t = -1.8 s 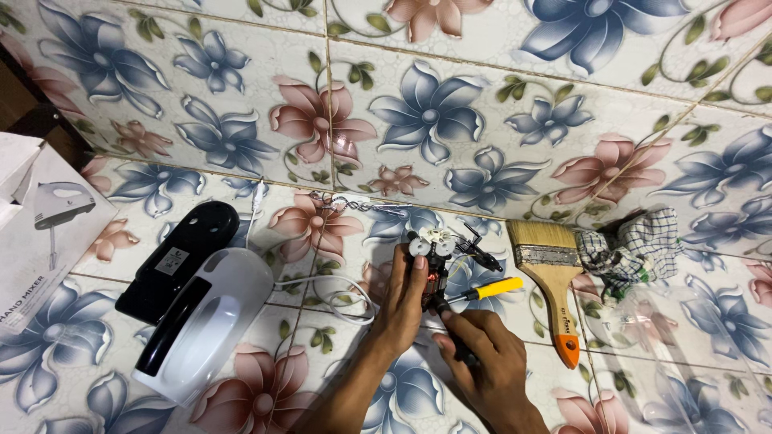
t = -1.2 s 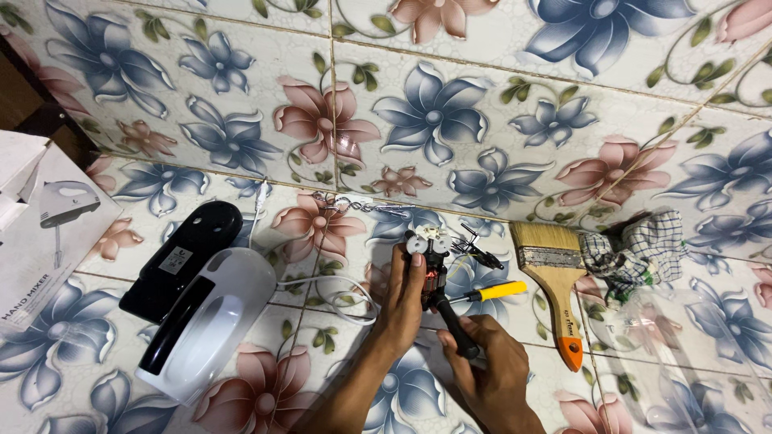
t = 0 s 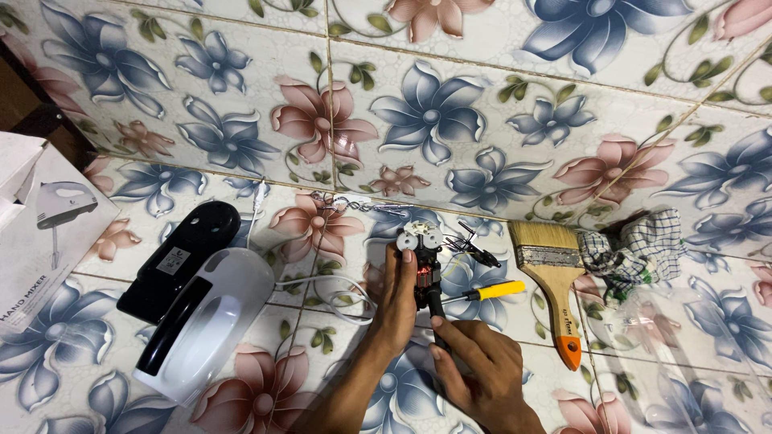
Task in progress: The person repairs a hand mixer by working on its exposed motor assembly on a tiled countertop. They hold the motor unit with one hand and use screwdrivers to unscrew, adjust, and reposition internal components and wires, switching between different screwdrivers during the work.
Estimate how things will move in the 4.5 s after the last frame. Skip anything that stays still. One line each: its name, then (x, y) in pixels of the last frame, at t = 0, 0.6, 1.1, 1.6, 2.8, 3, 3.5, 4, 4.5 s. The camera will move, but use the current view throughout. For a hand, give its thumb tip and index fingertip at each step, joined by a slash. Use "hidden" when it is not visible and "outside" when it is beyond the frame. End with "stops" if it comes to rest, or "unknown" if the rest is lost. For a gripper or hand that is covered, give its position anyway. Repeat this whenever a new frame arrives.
hand mixer motor assembly: (423, 262) (442, 271) (451, 269) (458, 272) (484, 267) (494, 282) (498, 289) stops
black-handled screwdriver: (437, 315) (457, 324) (466, 321) (477, 319) (533, 332) (622, 370) (596, 343) (571, 343) (548, 340)
left hand: (405, 253)/(423, 251) (425, 263)/(438, 258) (436, 262)/(448, 259) (446, 265)/(454, 259) (472, 254)/(468, 243) (476, 269)/(486, 272) (482, 276)/(492, 279) (486, 278)/(494, 276) (489, 277)/(492, 265)
right hand: (436, 344)/(441, 320) (460, 356)/(464, 338) (463, 349)/(482, 335) (473, 344)/(491, 326) (528, 339)/(547, 329) (685, 364)/(664, 360) (634, 315)/(613, 324) (586, 358)/(593, 344) (554, 356)/(569, 345)

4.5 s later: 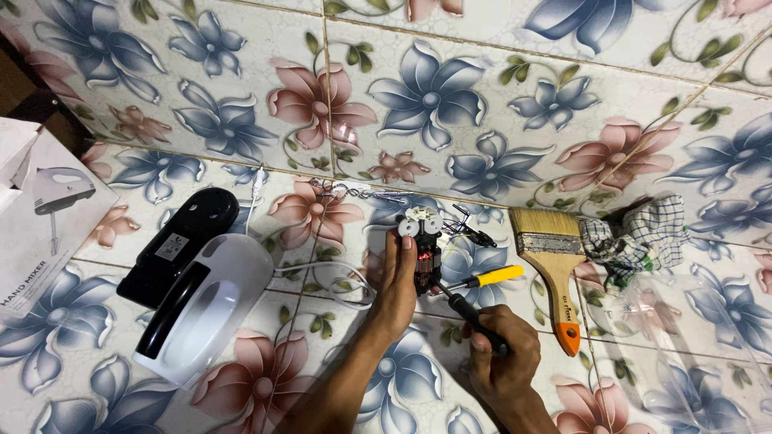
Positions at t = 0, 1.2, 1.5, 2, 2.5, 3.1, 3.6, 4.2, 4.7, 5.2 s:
black-handled screwdriver: (468, 313) (447, 296) (440, 293) (445, 299) (449, 297) (456, 298) stops
left hand: (404, 238)/(418, 227) (423, 238)/(423, 226) (422, 237)/(423, 226) (424, 240)/(426, 232) (425, 239)/(430, 232) (429, 241)/(434, 237) stops
right hand: (475, 332)/(492, 319) (440, 314)/(452, 299) (434, 316)/(438, 294) (436, 315)/(451, 297) (444, 317)/(451, 295) (451, 314)/(461, 296) (450, 310)/(460, 294) (447, 316)/(459, 296) (458, 320)/(464, 299) (455, 321)/(471, 303)

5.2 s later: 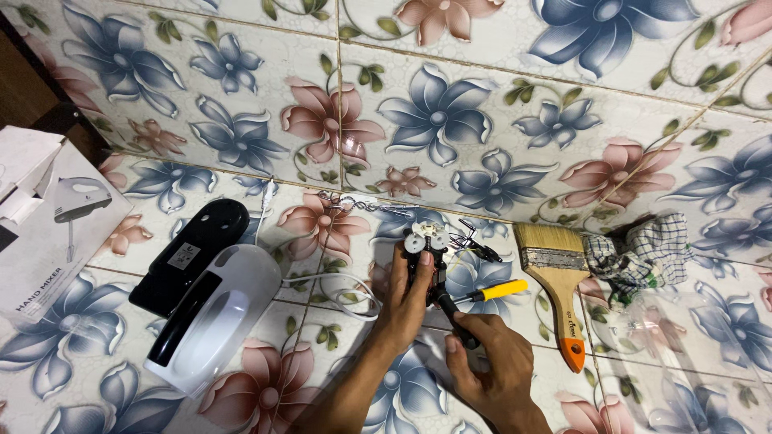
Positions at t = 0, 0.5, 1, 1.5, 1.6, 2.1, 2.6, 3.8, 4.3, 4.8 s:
black-handled screwdriver: (452, 313) (455, 319) (457, 324) (444, 314) (442, 312) (437, 307) (395, 287) (405, 303) (412, 299) (412, 300)
left hand: (425, 253)/(430, 248) (424, 256)/(432, 252) (426, 259)/(432, 247) (427, 256)/(436, 248) (425, 257)/(435, 249) (422, 256)/(431, 248) (396, 247)/(427, 254) (411, 254)/(435, 262) stops
right hand: (451, 334)/(466, 316) (452, 339)/(476, 326) (450, 345)/(481, 338) (430, 329)/(456, 317) (428, 329)/(452, 315) (424, 329)/(446, 311) (414, 337)/(423, 318) (395, 329)/(401, 302) (402, 317)/(403, 298) (402, 321)/(401, 297)

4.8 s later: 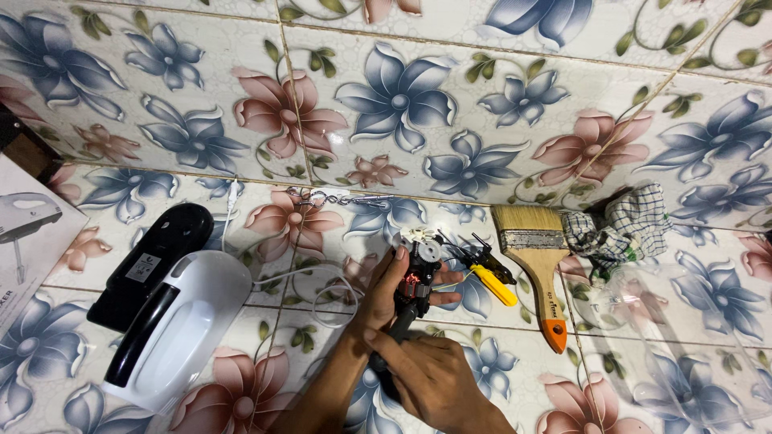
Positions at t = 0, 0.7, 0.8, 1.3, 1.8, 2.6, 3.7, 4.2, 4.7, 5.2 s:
hand mixer motor assembly: (420, 275) (408, 260) (401, 259) (390, 266) (396, 273) (391, 299) (444, 298) (473, 301) (468, 306) (464, 310)
black-handled screwdriver: (397, 330) (414, 340) (438, 323) (463, 276) (498, 273) (557, 412) outside (667, 433) (724, 413) outside
left hand: (400, 247)/(430, 253) (384, 239)/(416, 239) (378, 238)/(412, 240) (370, 251)/(397, 249) (360, 257)/(413, 262) (366, 284)/(391, 278) (463, 335)/(420, 277) (489, 336)/(456, 281) (498, 304)/(510, 255) (592, 285)/(593, 234)
right hand: (383, 368)/(376, 329) (403, 386)/(412, 370) (426, 372)/(442, 362) (457, 310)/(467, 304) (504, 319)/(488, 300) outside/(546, 422) outside/(658, 424) outside/(680, 414) outside/(732, 419) outside

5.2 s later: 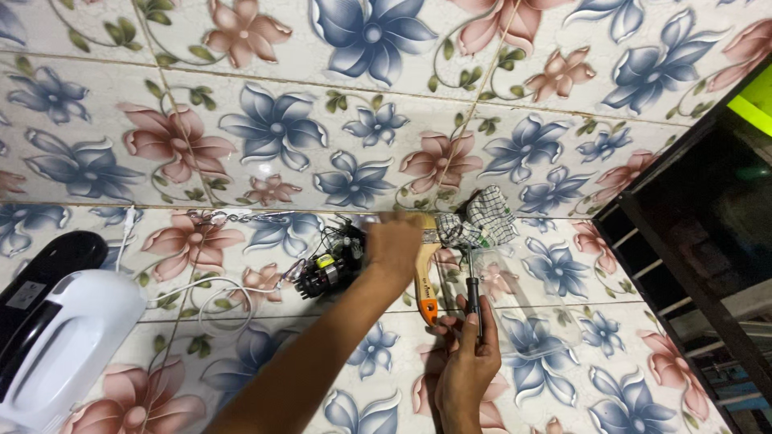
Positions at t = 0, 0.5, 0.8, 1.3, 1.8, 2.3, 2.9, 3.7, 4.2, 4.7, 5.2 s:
hand mixer motor assembly: (327, 269) (327, 269) (327, 269) (327, 269) (327, 269) (321, 269) (304, 280) (300, 281) (305, 277) stops
black-handled screwdriver: (473, 297) (474, 285) (467, 287) (462, 289) (457, 289) (415, 303) (398, 308) (379, 293) (369, 287) stops
checkered cloth: (480, 222) (486, 237) (483, 243) (482, 244) (475, 245) stops
left hand: (408, 251)/(407, 222) (459, 239)/(460, 234) (461, 241)/(464, 245) (464, 240)/(454, 245) (423, 214)/(420, 207) (317, 303)/(280, 281) (307, 313)/(264, 285) (303, 312)/(265, 269) (308, 302)/(273, 263) (304, 296)/(265, 263) (303, 296)/(288, 279)
right hand: (473, 318)/(482, 296) (473, 307)/(479, 288) (456, 298)/(469, 280) (454, 298)/(468, 279) (456, 308)/(464, 286) (414, 307)/(424, 306) (397, 310)/(396, 299) (375, 267)/(366, 270) (372, 270)/(356, 278) stops

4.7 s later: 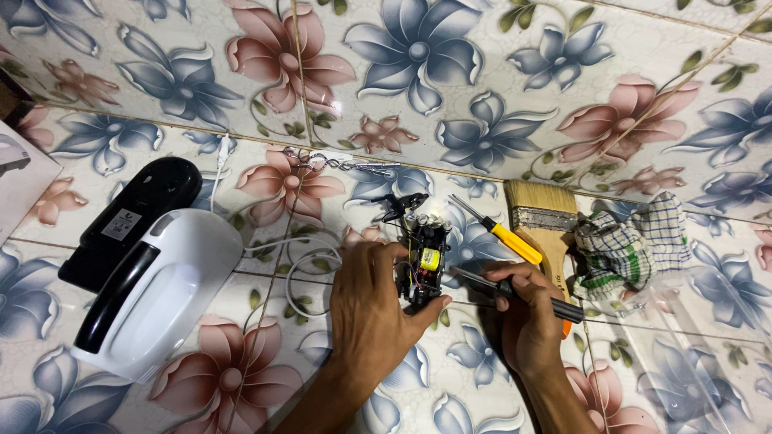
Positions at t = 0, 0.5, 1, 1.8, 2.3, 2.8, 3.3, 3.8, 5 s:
black-handled screwdriver: (519, 294) (512, 294) (506, 294) (504, 295) (510, 297) (508, 298) (505, 298) (503, 302) (523, 298)
left hand: (444, 301)/(402, 250) (441, 300)/(427, 276) (439, 298)/(425, 274) (438, 300)/(424, 278) (439, 301)/(422, 274) (442, 303)/(426, 273) (440, 304)/(426, 278) (441, 302)/(428, 282) (443, 295)/(425, 278)
right hand: (522, 282)/(498, 278) (520, 281)/(495, 285) (512, 281)/(488, 282) (509, 282)/(488, 282) (514, 282)/(491, 284) (511, 283)/(489, 285) (508, 284)/(486, 286) (506, 288)/(483, 292) (523, 280)/(508, 289)

